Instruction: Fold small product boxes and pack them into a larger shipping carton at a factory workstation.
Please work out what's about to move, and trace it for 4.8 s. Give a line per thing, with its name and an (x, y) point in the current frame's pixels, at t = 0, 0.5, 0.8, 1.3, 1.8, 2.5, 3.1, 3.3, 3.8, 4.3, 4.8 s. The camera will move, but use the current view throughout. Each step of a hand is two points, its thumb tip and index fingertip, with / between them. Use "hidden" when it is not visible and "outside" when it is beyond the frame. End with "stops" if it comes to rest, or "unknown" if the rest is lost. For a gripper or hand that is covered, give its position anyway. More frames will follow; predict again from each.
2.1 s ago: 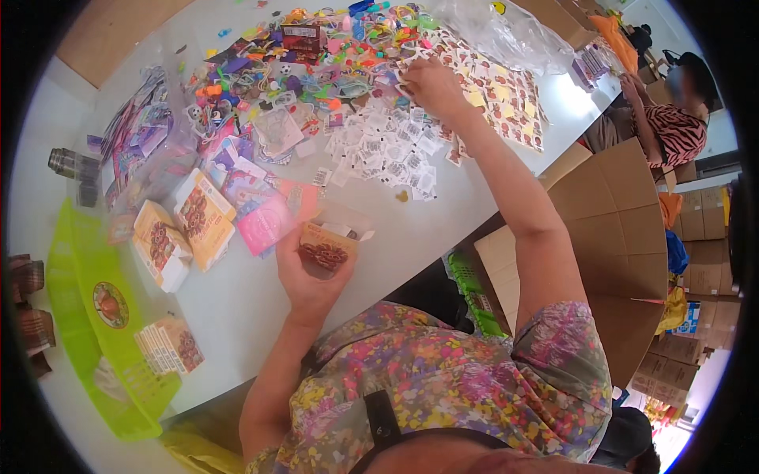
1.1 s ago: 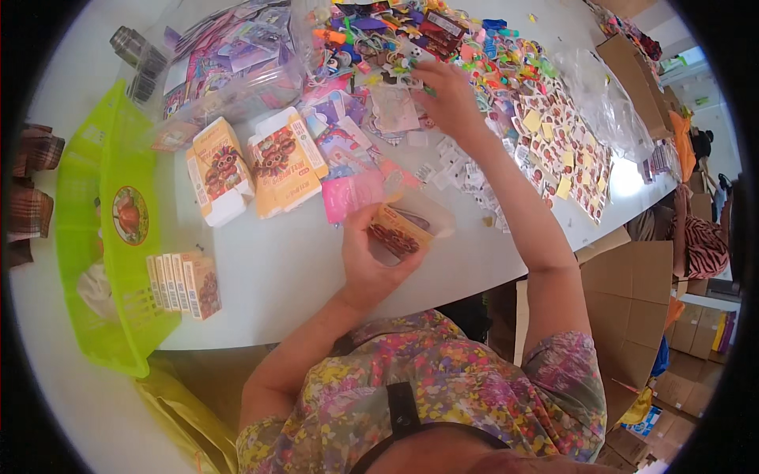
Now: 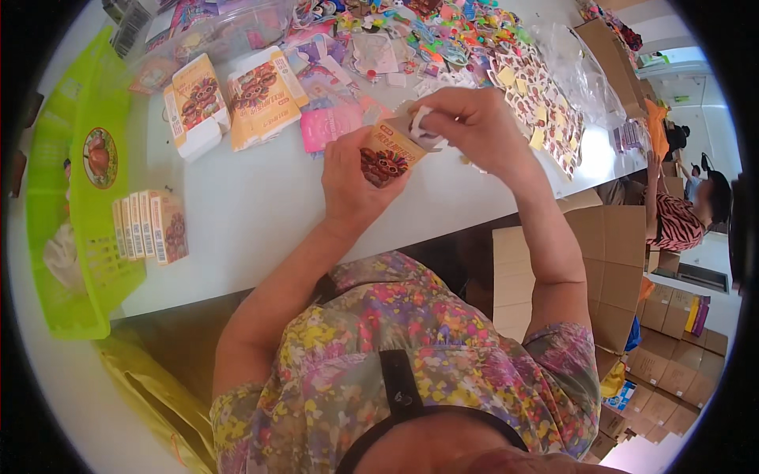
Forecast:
orange printed product box: (389, 154) (379, 156) (376, 154) (393, 162) (391, 156) (392, 152) (396, 160) (385, 154) (376, 159) (387, 152) (396, 199)
purple grape toy with white ring: (425, 128) (473, 118) (534, 142) (477, 178) (417, 142) (398, 127) (405, 139) (390, 129) hidden hidden hidden
left hand: (401, 171)/(370, 131) (397, 173)/(362, 130) (400, 175)/(366, 128) (406, 184)/(384, 137) (406, 179)/(378, 132) (409, 174)/(376, 130) (406, 174)/(384, 135) (406, 174)/(375, 131) (405, 170)/(367, 132) (396, 165)/(379, 131) (398, 202)/(382, 162)
right hand: (429, 115)/(415, 109) (493, 135)/(480, 100) (547, 161)/(545, 121) (494, 189)/(490, 156) (436, 141)/(422, 127) (433, 136)/(428, 130) (440, 145)/(432, 143) (423, 145)/(413, 131) (394, 159)/(387, 144) (406, 151)/(405, 128) (407, 188)/(402, 157)

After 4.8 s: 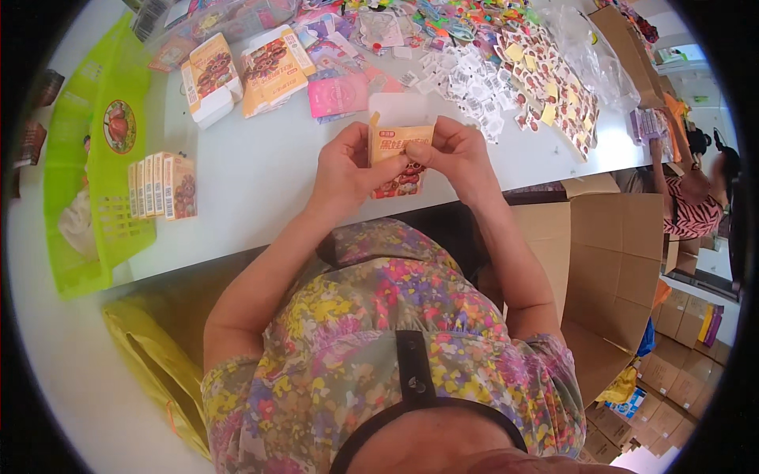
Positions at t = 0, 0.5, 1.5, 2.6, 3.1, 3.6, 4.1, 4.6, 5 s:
orange printed product box: (400, 160) (391, 208) (384, 219) (275, 181) (200, 163) (225, 156) (201, 155) (193, 163) (193, 172)
pink card packet: (338, 95) (338, 95) (338, 95) (338, 95) (338, 95) (344, 102) (337, 100) (360, 106) (366, 103)
left hand: (401, 162)/(387, 125) (384, 214)/(380, 186) (373, 185)/(370, 173) (287, 182)/(266, 170) (242, 185)/(227, 166) (254, 184)/(245, 157) (226, 179)/(219, 155) (219, 190)/(206, 160) (278, 159)/(269, 134)
right hand: (410, 148)/(406, 120) (406, 186)/(402, 163) (402, 189)/(399, 187) (316, 175)/(298, 152) (277, 133)/(262, 117) (373, 113)/(365, 88) (360, 109)/(359, 77) (370, 107)/(373, 96) (374, 91)/(376, 81)

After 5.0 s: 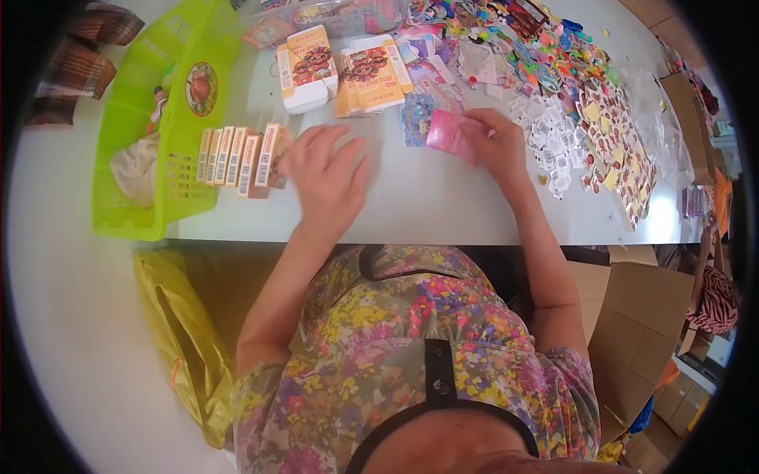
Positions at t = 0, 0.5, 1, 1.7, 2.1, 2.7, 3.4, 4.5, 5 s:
orange printed product box: (371, 75) (369, 73) (401, 178) (443, 205) (451, 215) (445, 247) (449, 243) (411, 179) (419, 185)
pink card packet: (455, 135) (451, 135) (451, 135) (451, 135) (451, 135) (451, 135) (451, 135) (456, 176) (478, 173)
left hand: (361, 166)/(360, 141) (384, 136)/(379, 111) (404, 205)/(429, 157) (439, 200)/(420, 167) (446, 222)/(442, 187) (454, 211)/(451, 205) (429, 235)/(431, 213) (423, 203)/(402, 148) (435, 210)/(416, 155)
right hand: (462, 123)/(465, 114) (393, 85)/(416, 77) (433, 183)/(435, 181) (459, 194)/(458, 179) (471, 210)/(473, 188) (477, 212)/(474, 206) (467, 237)/(467, 220) (467, 187)/(465, 144) (481, 182)/(490, 159)

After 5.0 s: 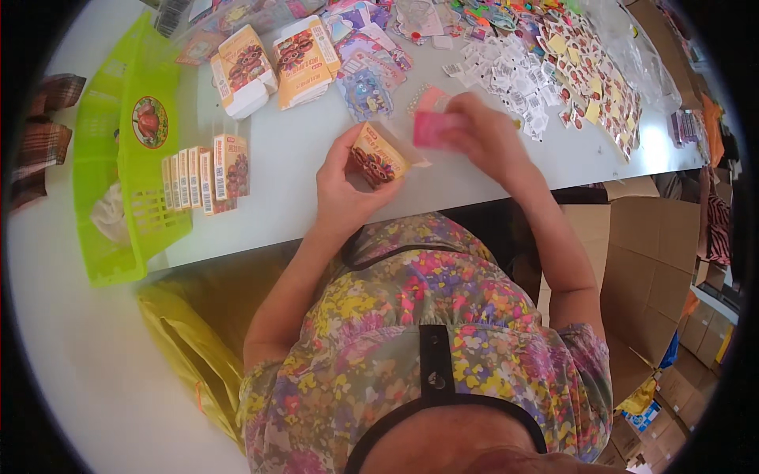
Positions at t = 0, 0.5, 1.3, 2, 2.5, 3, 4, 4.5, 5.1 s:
orange printed product box: (377, 158) (392, 159) (419, 144) (439, 132) (443, 128) (424, 137) stops
pink card packet: (438, 130) (436, 145) (441, 129) (460, 114) (463, 109) (457, 112) (445, 118) (447, 118) (438, 116)
small white paper tag: hidden hidden hidden (533, 58) (480, 94) hidden hidden hidden hidden
left hand: (403, 179)/(370, 127) (402, 174)/(381, 124) (430, 165)/(406, 114) (445, 151)/(424, 100) (447, 147)/(423, 100) (440, 157)/(416, 104) (442, 155)/(412, 102) (443, 154)/(413, 101) (441, 154)/(404, 104)
right hand: (447, 139)/(451, 113) (460, 134)/(450, 119) (502, 73)/(504, 62) (529, 63)/(528, 61) (485, 101)/(487, 98) (457, 135)/(457, 125) (576, 76)/(582, 77) (583, 71)/(584, 62) (483, 94)/(482, 84)

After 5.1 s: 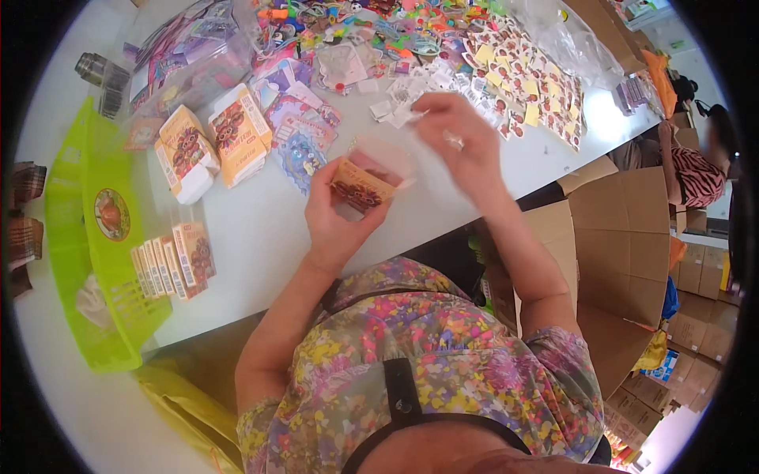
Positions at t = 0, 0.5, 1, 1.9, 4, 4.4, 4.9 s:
orange printed product box: (364, 184) (354, 184) (357, 178) (340, 195) (337, 175) (330, 190) (332, 195)
pink card packet: (375, 167) (366, 164) (368, 157) hidden (343, 149) (341, 164) (339, 181)
small white paper tag: hidden (429, 83) (430, 57) hidden hidden hidden hidden
left hand: (386, 201)/(342, 160) (377, 199)/(329, 160) (379, 195)/(333, 157) (363, 208)/(316, 171) (361, 191)/(313, 158) (361, 199)/(312, 164) (360, 206)/(313, 170)
right hand: (415, 136)/(413, 126) (430, 81)/(431, 77) (442, 75)/(442, 75) (366, 105)/(361, 97) (368, 126)/(364, 101) (368, 173)/(362, 164) (392, 39)/(393, 31)

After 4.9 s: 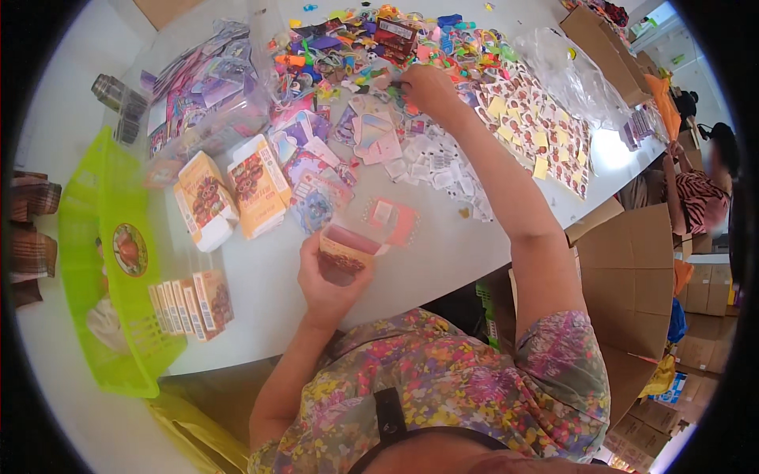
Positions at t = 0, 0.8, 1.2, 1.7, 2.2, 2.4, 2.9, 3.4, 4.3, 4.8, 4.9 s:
orange printed product box: (345, 252) (347, 249) (356, 236) (352, 239) (346, 240) (367, 250) (381, 313) (380, 314) (211, 281) (218, 286) (218, 296)
orange printed product box: (257, 185) (257, 185) (257, 185) (257, 185) (257, 185) (257, 185) (257, 185) (257, 185) (257, 185) (259, 178) (269, 172)
pink card packet: (352, 239) (353, 233) (364, 215) (359, 216) (353, 217) (360, 221) hidden hidden hidden hidden hidden
translucent blue ring toy: (400, 85) (415, 80) (365, 204) (351, 231) hidden hidden hidden hidden hidden hidden hidden
left hand: (372, 263)/(328, 228) (372, 260)/(326, 226) (377, 248)/(331, 216) (376, 250)/(328, 218) (370, 250)/(318, 222) (366, 262)/(327, 230) (367, 298)/(355, 280) (362, 289)/(357, 282) (226, 291)/(219, 278) (239, 295)/(210, 277) (242, 300)/(206, 284)
right hand: (403, 89)/(403, 80) (430, 64)/(420, 55) (382, 170)/(370, 161) (366, 223)/(356, 216) (368, 247)/(364, 210) (382, 231)/(391, 183) (392, 281)/(387, 274) (392, 280)/(389, 275) (299, 223)/(293, 207) (288, 170)/(307, 162) (298, 164)/(312, 163)

